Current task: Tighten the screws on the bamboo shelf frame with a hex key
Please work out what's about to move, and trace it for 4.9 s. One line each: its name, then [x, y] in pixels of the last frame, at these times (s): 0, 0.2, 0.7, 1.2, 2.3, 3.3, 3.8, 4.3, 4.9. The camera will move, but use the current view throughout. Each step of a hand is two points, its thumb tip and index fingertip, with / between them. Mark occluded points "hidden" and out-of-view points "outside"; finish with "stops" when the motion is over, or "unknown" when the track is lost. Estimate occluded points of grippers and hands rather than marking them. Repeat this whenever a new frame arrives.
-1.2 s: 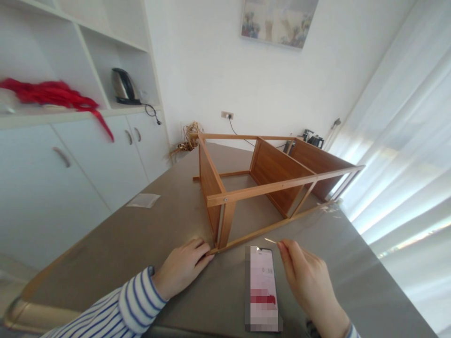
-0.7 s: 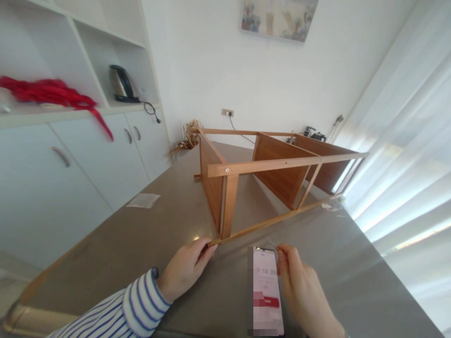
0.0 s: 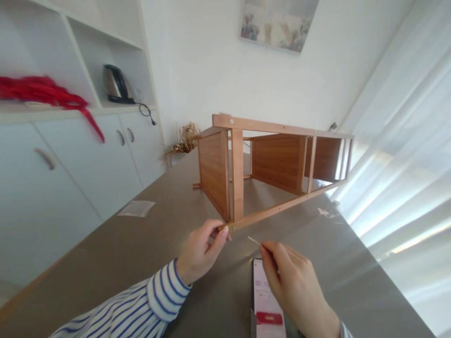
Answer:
small metal hex key: [256, 242] [249, 237] [239, 240] [237, 240] [235, 241] [240, 245] [236, 241] [235, 242] [237, 245]
right hand: [265, 253]/[261, 253] [257, 247]/[253, 247] [248, 254]/[244, 252] [248, 260]/[241, 248] [243, 257]/[238, 247] [246, 258]/[253, 267] [251, 262]/[240, 246] [245, 258]/[239, 247] [243, 257]/[253, 267]

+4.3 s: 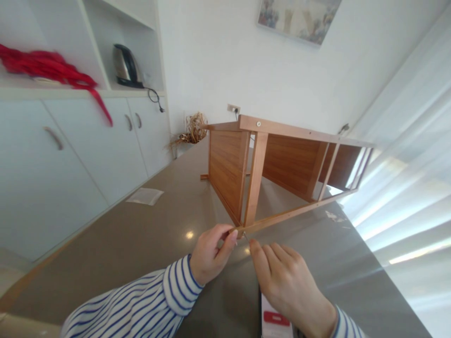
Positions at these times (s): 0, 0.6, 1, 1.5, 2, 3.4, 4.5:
bamboo shelf frame: [284, 167] [284, 169] [283, 169] [282, 170] [282, 170] [277, 172] [271, 178]
small metal hex key: [248, 240] [250, 243] [249, 244] [248, 243] [248, 244] [296, 247] [299, 252]
left hand: [232, 236]/[236, 234] [233, 237]/[236, 237] [233, 238]/[236, 237] [233, 238]/[236, 237] [232, 239]/[235, 237] [212, 222]/[203, 221] [204, 222]/[194, 219]
right hand: [258, 258]/[252, 246] [256, 256]/[267, 268] [255, 257]/[266, 271] [256, 259]/[266, 270] [254, 258]/[264, 270] [303, 255]/[306, 265] [307, 257]/[306, 263]

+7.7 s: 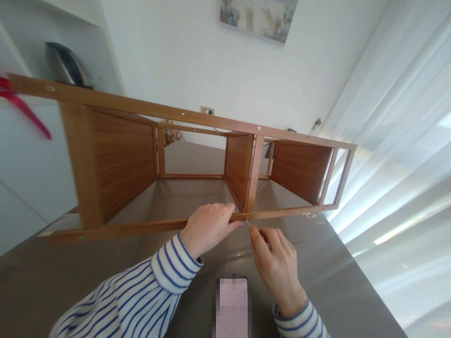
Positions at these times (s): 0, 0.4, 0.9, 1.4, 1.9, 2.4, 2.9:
left hand: [239, 223]/[228, 220] [240, 223]/[229, 219] [241, 224]/[231, 220] [244, 220]/[236, 226] [244, 222]/[241, 215] [243, 222]/[238, 224] [244, 221]/[237, 228]
right hand: [259, 240]/[251, 230] [258, 238]/[252, 231] [256, 236]/[253, 242] [254, 232]/[254, 235] [252, 233]/[249, 235] [252, 245]/[249, 234] [254, 241]/[251, 237]

